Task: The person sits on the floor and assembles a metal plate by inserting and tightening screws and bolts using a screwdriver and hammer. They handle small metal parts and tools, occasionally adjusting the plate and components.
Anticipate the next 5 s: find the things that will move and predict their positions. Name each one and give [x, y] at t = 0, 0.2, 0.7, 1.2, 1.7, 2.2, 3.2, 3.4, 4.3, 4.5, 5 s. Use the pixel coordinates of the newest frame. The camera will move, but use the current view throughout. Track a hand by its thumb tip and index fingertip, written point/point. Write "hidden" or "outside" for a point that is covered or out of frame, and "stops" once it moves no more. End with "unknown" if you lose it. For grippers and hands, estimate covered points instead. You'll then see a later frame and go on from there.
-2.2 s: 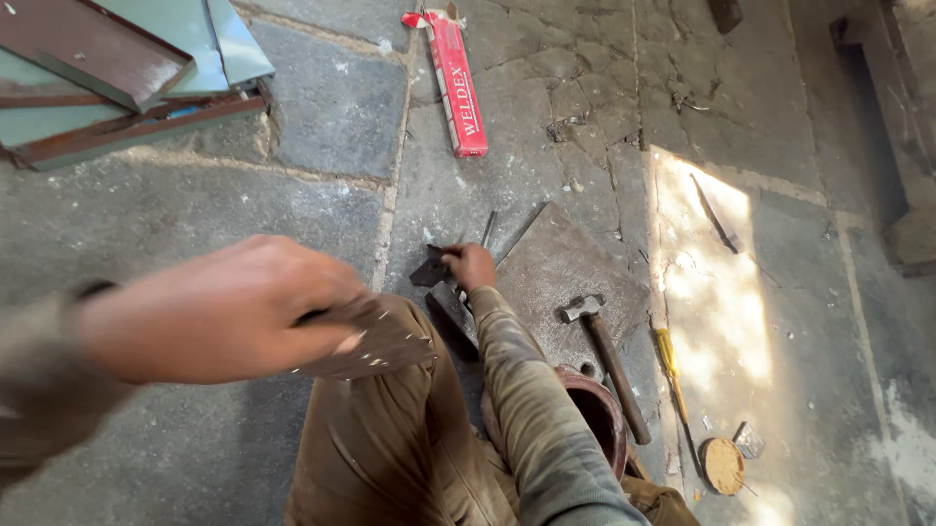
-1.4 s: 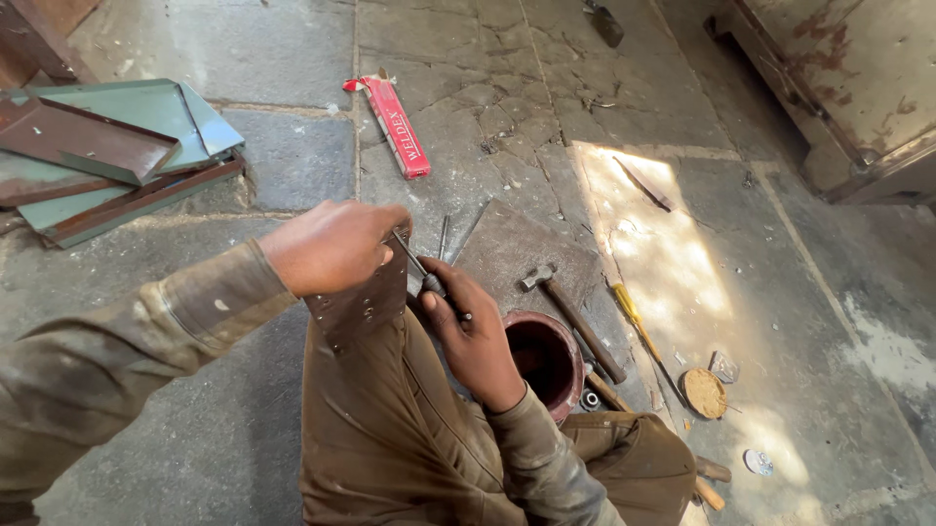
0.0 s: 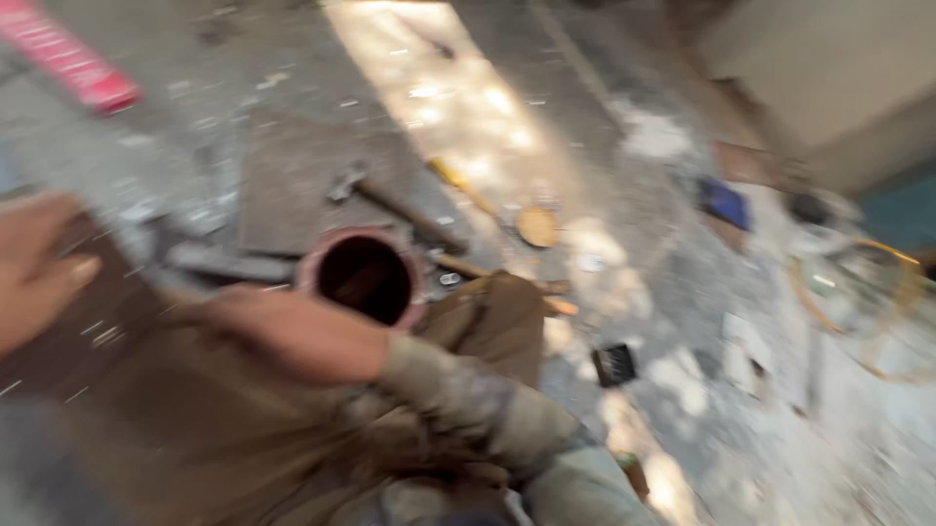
brown metal plate with screws: [80, 319] [60, 312] [21, 328] outside [15, 399] [5, 340] [315, 288] stops
T-handle tap wrench: [197, 308] [336, 336] [366, 344] [366, 344] [366, 344] [353, 357] [366, 273] [361, 266] [350, 265] [361, 271] [341, 268]
reddish cylindrical pot: [361, 283] [361, 283] [341, 284] [302, 190] [36, 79] [65, 95] stops
left hand: [106, 260]/[86, 227] [53, 266]/[28, 215] [21, 303]/outside outside [7, 474]/outside [9, 350]/outside [331, 260]/[342, 235] [332, 257]/[340, 234] [323, 255]/[333, 234] [322, 257]/[328, 236] [317, 255]/[322, 233]
right hand: [236, 345]/[175, 305] [336, 346]/[323, 337] [379, 360]/[369, 319] [334, 226]/[325, 195] [153, 154]/[121, 133] [355, 349]/[348, 338] [365, 289]/[362, 245] [355, 274]/[348, 241] [363, 258]/[352, 245] [372, 258]/[366, 224] [346, 274]/[341, 243]

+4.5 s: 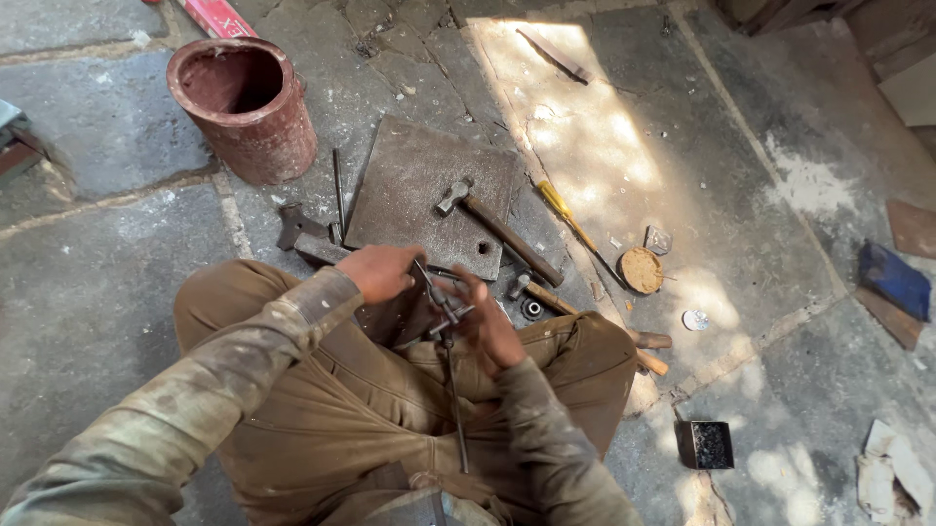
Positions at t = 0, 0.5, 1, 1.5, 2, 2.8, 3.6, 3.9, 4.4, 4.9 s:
T-handle tap wrench: [442, 304] [423, 295] [421, 310] [426, 298] [421, 294] [435, 303] [439, 302] [427, 304] [438, 314] [433, 311]
right hand: [455, 294]/[454, 258] [427, 301]/[428, 271] [432, 324]/[424, 297] [431, 298]/[433, 274] [417, 317]/[413, 287] [427, 301]/[429, 273] [444, 291]/[437, 269] [433, 327]/[427, 298] [434, 306]/[424, 284] [450, 292]/[446, 267]

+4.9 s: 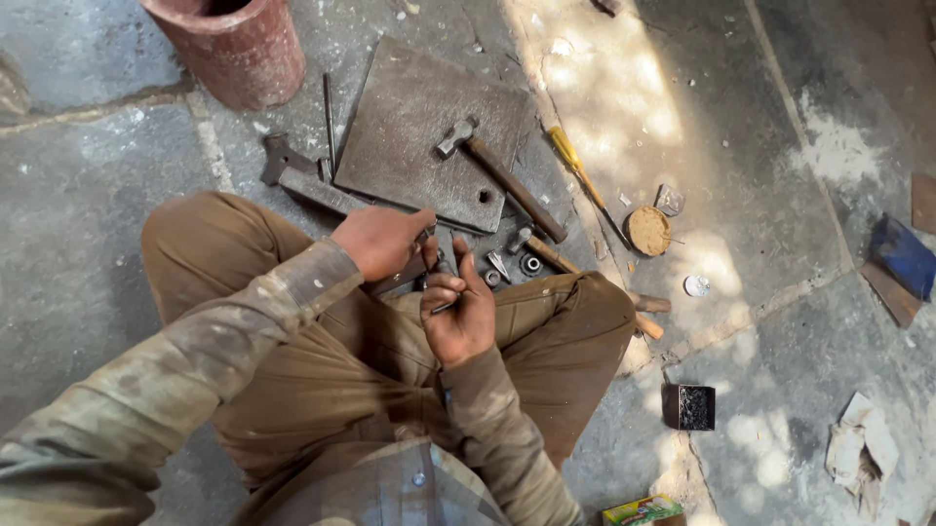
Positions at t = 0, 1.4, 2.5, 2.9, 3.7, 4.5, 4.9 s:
brown metal plate with screws: [402, 275] [439, 228] [455, 238] stops
T-handle tap wrench: [445, 269] [485, 259] [490, 274] stops
left hand: [413, 245]/[421, 221] [428, 238]/[431, 237] [439, 245]/[440, 248] stops
right hand: [465, 251]/[462, 223] [501, 270]/[502, 265] [520, 279]/[491, 288] [530, 275]/[498, 296] [509, 292]/[503, 288] [522, 285]/[510, 278] [515, 276]/[481, 291]

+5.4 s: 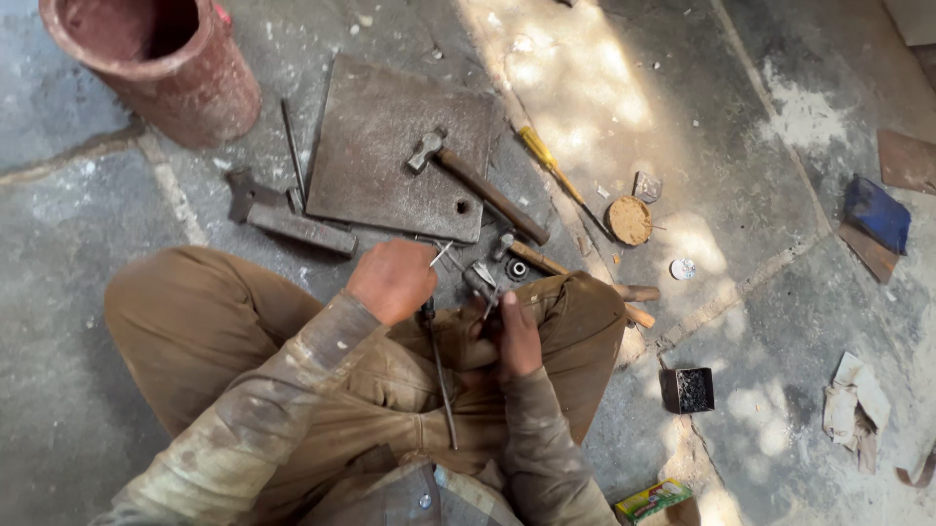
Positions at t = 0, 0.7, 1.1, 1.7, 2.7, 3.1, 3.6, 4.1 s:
brown metal plate with screws: [439, 257] [442, 260] [443, 258] [471, 290] [546, 414] stops
T-handle tap wrench: [480, 285] [481, 288] [481, 288] [559, 263] [607, 362] [614, 361] [607, 345] [619, 344]
left hand: [427, 270]/[423, 271] [429, 271]/[426, 271] [429, 270]/[427, 272] [500, 247]/[500, 243] [619, 362]/[625, 342] [615, 363]/[632, 345] [619, 362]/[606, 332] [618, 356]/[635, 323]
right hand: [507, 295]/[489, 298] [507, 292]/[493, 285] [490, 311]/[493, 299] [573, 295]/[545, 279] [588, 353]/[607, 340] [594, 353]/[605, 344] [588, 347]/[598, 336] [592, 339]/[602, 330]

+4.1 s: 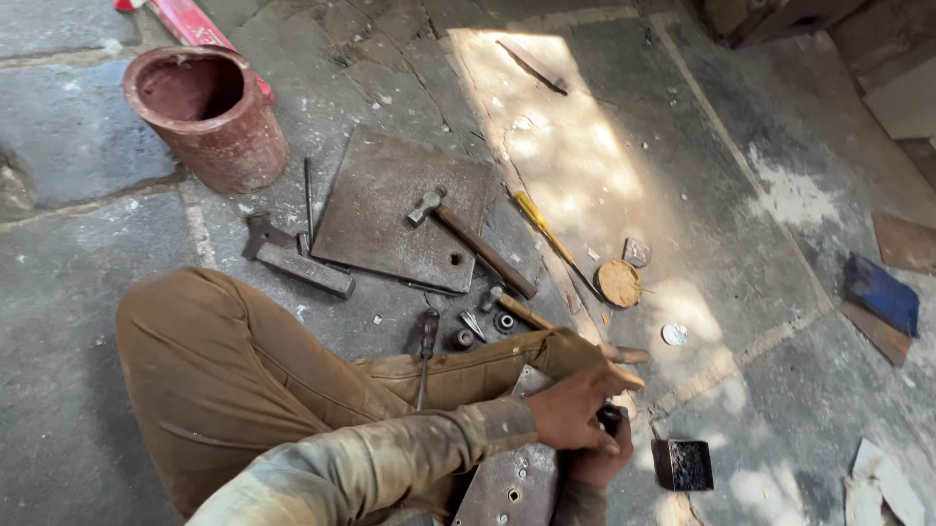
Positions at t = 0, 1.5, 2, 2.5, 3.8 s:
brown metal plate with screws: [512, 479] [512, 479] [512, 479] [512, 479] [335, 315]
T-handle tap wrench: [608, 418] [599, 399] [601, 392] [622, 447] [406, 345]
left hand: [604, 430]/[621, 395] [608, 422]/[602, 390] [608, 422]/[594, 380] [613, 449]/[627, 448] [338, 293]/[348, 255]
right hand: [584, 412]/[594, 403] [591, 407]/[601, 391] [592, 405]/[599, 397] [609, 467]/[633, 424] [401, 359]/[405, 320]

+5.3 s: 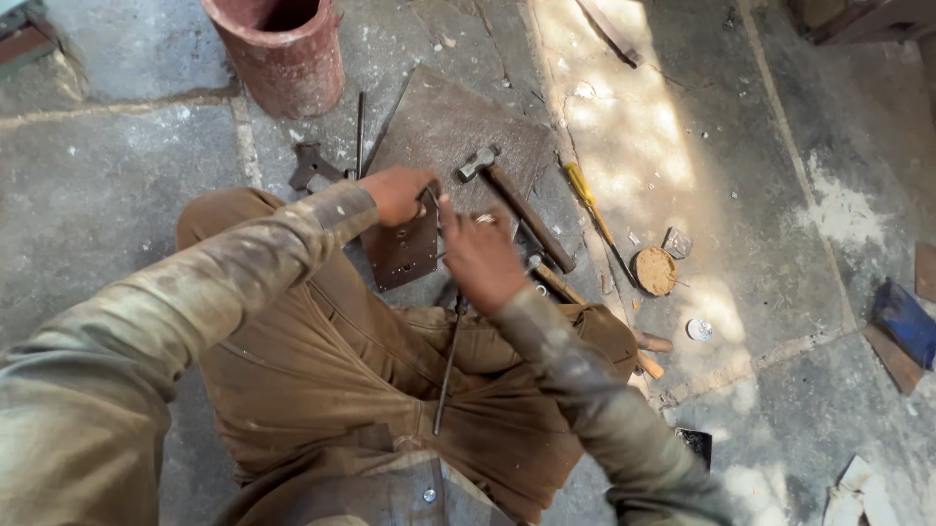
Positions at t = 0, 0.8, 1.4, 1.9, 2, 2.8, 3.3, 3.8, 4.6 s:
brown metal plate with screws: [402, 245] [406, 244] [403, 255] [407, 259] [410, 258] [409, 258] [407, 254] [414, 255] [450, 256]
T-handle tap wrench: [443, 226] [454, 238] [464, 258] [460, 244] [464, 248] [468, 256] [454, 232] [461, 239] [524, 243]
left hand: [422, 209]/[437, 184] [425, 215]/[443, 188] [423, 225]/[440, 215] [427, 226]/[443, 209] [432, 229]/[443, 214] [439, 233]/[449, 220] [433, 236]/[446, 217] [439, 235]/[450, 214] [461, 222]/[464, 217]
right hand: [455, 244]/[455, 192] [453, 247]/[450, 235] [455, 231]/[446, 220] [451, 237]/[446, 225] [470, 234]/[460, 223] [467, 243]/[457, 231] [451, 247]/[449, 234] [457, 275]/[458, 259] [537, 261]/[554, 233]

